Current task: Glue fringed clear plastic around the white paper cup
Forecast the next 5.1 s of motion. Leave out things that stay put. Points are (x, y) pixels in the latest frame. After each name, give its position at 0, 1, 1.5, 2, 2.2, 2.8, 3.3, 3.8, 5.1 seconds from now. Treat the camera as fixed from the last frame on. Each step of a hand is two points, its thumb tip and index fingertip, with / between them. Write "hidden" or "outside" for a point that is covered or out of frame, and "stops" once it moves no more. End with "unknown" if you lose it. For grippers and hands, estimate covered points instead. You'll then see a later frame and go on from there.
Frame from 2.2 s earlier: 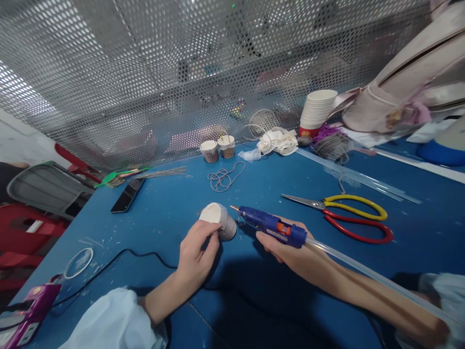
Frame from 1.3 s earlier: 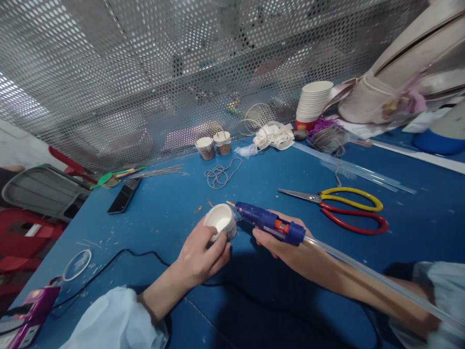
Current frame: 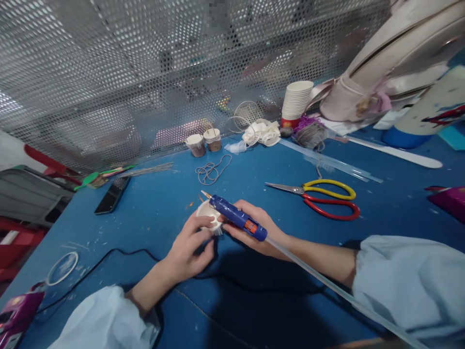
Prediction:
blue hot glue gun with glue stick: (237, 217) (254, 236) (253, 239) (251, 241) (253, 242) (251, 241) (251, 244) (251, 242) (233, 199)
left hand: (210, 240)/(218, 237) (206, 224)/(205, 222) (206, 226)/(206, 224) (207, 228)/(208, 224) (205, 228)/(206, 225) (206, 227)/(207, 224) (207, 228)/(207, 225) (206, 228)/(207, 225) (211, 228)/(214, 227)
right hand: (227, 228)/(225, 220) (246, 244)/(255, 250) (246, 246)/(252, 251) (248, 251)/(250, 253) (249, 250)/(253, 254) (248, 250)/(253, 253) (250, 252)/(253, 254) (250, 252)/(256, 254) (223, 218)/(221, 207)

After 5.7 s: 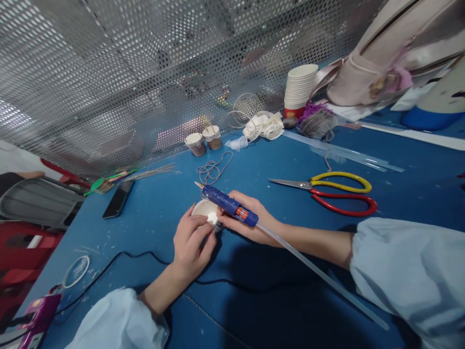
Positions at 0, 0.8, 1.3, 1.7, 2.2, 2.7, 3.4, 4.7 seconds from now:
blue hot glue gun with glue stick: (229, 205) (228, 207) (228, 207) (230, 207) (230, 209) (230, 209) (277, 205) (269, 201)
left hand: (212, 231)/(216, 229) (212, 232)/(217, 231) (217, 230)/(219, 230) (217, 231)/(219, 231) (218, 233)/(219, 230) (207, 249)/(205, 256) (208, 226)/(208, 219) (207, 229)/(189, 193)
right hand: (221, 220)/(223, 214) (222, 222)/(222, 214) (221, 222)/(222, 214) (223, 219)/(222, 214) (223, 221)/(222, 215) (224, 221)/(222, 215) (257, 218)/(254, 210) (252, 213)/(253, 209)

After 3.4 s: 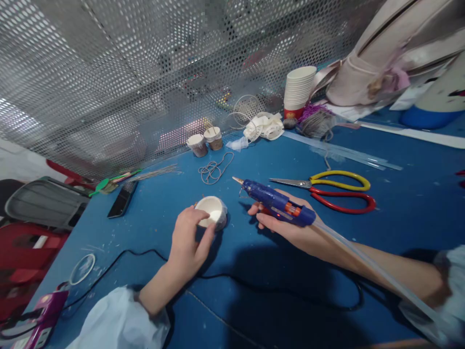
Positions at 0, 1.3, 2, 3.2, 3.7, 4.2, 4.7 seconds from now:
twine-wrapped white paper cup with plastic fringe: (211, 212) (210, 215) (177, 196) (187, 201) (196, 203) (210, 211) (218, 211)
blue hot glue gun with glue stick: (277, 203) (270, 199) (234, 190) (249, 153) (247, 162) stops
left hand: (210, 224)/(210, 217) (209, 227)/(191, 192) (185, 195)/(175, 189) (197, 207)/(186, 200) (205, 212)/(192, 202) (225, 224)/(209, 209) (200, 215)/(201, 209)
right hand: (258, 216)/(255, 208) (253, 211)/(254, 207) (241, 198)/(237, 190) (248, 165)/(250, 165) (260, 171)/(265, 165) (213, 229)/(215, 204) (224, 219)/(221, 200)

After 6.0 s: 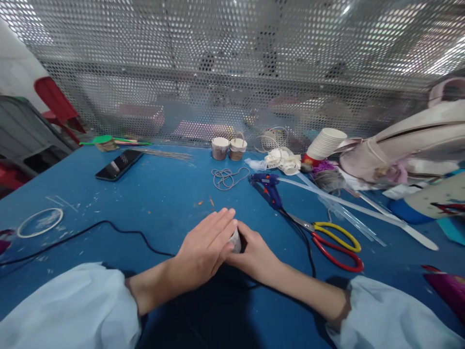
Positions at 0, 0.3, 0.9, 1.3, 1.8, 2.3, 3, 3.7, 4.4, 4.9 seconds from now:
twine-wrapped white paper cup with plastic fringe: (231, 239) (229, 240) (230, 243) (238, 242) (234, 238) (231, 236) (230, 238) (230, 237) (229, 238) (227, 231)
left hand: (227, 244)/(239, 223) (227, 243)/(239, 224) (233, 240)/(242, 229) (252, 252)/(256, 232) (228, 224)/(233, 199) (233, 236)/(231, 215) (227, 269)/(216, 209) (249, 259)/(229, 213) (239, 262)/(232, 220) (238, 253)/(230, 220)
right hand: (223, 253)/(220, 227) (220, 253)/(219, 225) (222, 257)/(217, 225) (261, 260)/(250, 218) (223, 247)/(218, 214) (217, 258)/(225, 215) (232, 274)/(239, 210) (226, 261)/(235, 211) (254, 268)/(247, 218) (327, 250)/(315, 238)

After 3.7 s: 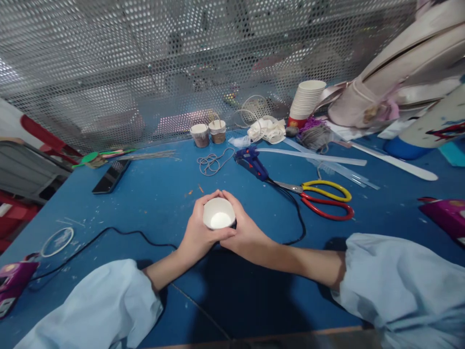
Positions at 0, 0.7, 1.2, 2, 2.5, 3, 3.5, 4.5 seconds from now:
twine-wrapped white paper cup with plastic fringe: (219, 216) (219, 218) (215, 211) (211, 206) (207, 203) (204, 206) (210, 208) (214, 213)
scissors with red and yellow handles: (310, 194) (310, 194) (309, 193) (311, 194) (307, 204) (302, 220) (245, 184) (242, 197)
left hand: (236, 230)/(215, 195) (231, 235)/(220, 201) (225, 227)/(218, 202) (224, 219)/(206, 193) (195, 196)/(199, 184) (187, 192)/(210, 198) (197, 198)/(216, 199) (211, 214)/(219, 196)
right hand: (218, 237)/(220, 191) (244, 238)/(233, 195) (317, 206)/(306, 198) (320, 200)/(311, 193) unknown

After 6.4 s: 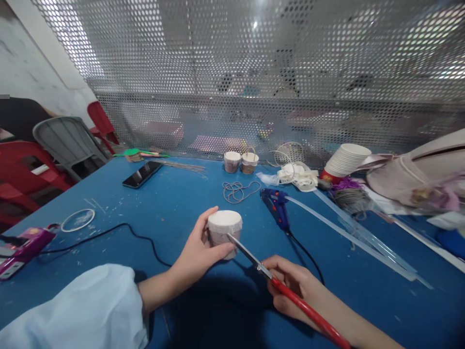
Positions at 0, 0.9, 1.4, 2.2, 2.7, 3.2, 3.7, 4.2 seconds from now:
left hand: (234, 243)/(219, 209) (234, 244)/(219, 212) (234, 246)/(221, 213) (236, 247)/(222, 213) (235, 246)/(221, 214) (233, 245)/(215, 219) (234, 246)/(215, 221) (236, 250)/(219, 222)

